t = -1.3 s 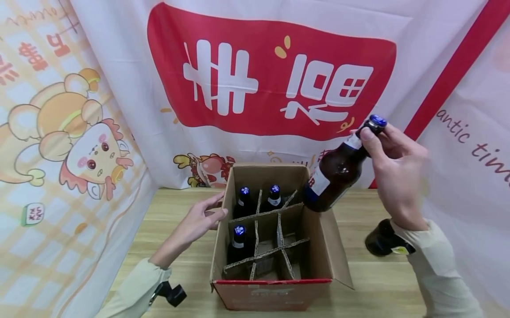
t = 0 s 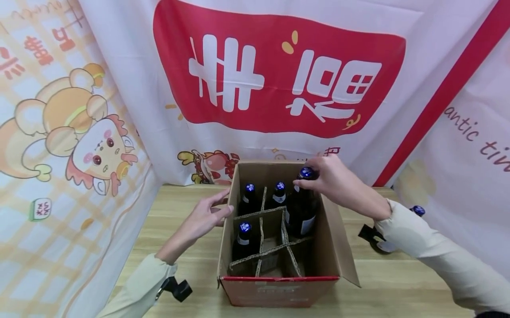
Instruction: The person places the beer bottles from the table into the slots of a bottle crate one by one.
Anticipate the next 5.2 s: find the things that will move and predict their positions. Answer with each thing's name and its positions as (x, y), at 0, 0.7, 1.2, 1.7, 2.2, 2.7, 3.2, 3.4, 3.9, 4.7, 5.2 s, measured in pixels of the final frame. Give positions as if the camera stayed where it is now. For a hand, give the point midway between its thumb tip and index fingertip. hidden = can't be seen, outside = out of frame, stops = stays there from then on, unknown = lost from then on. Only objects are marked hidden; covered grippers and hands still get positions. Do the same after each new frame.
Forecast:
brown beer bottle with blue cap: (302, 207) (299, 224) stops
brown beer bottle with blue cap: (386, 240) (386, 240) (386, 240) (386, 240) (386, 240) (386, 240) (386, 240) (386, 240) (386, 240) (398, 226) (392, 219)
right hand: (294, 181) (293, 206) (297, 216) (291, 205) (291, 188) (307, 175) (335, 179) (346, 183) (378, 189) (403, 203) (398, 196)

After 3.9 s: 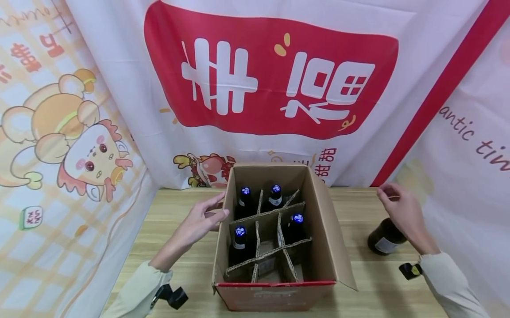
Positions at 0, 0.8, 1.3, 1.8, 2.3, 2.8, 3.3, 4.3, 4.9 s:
brown beer bottle with blue cap: (386, 237) (389, 230) (383, 223) (383, 222) (375, 222) (370, 208) (369, 188) (321, 189) (285, 237)
right hand: (373, 190) (400, 204) (394, 197) (389, 200) (384, 194) (381, 176) (381, 154) (330, 143) (278, 193)

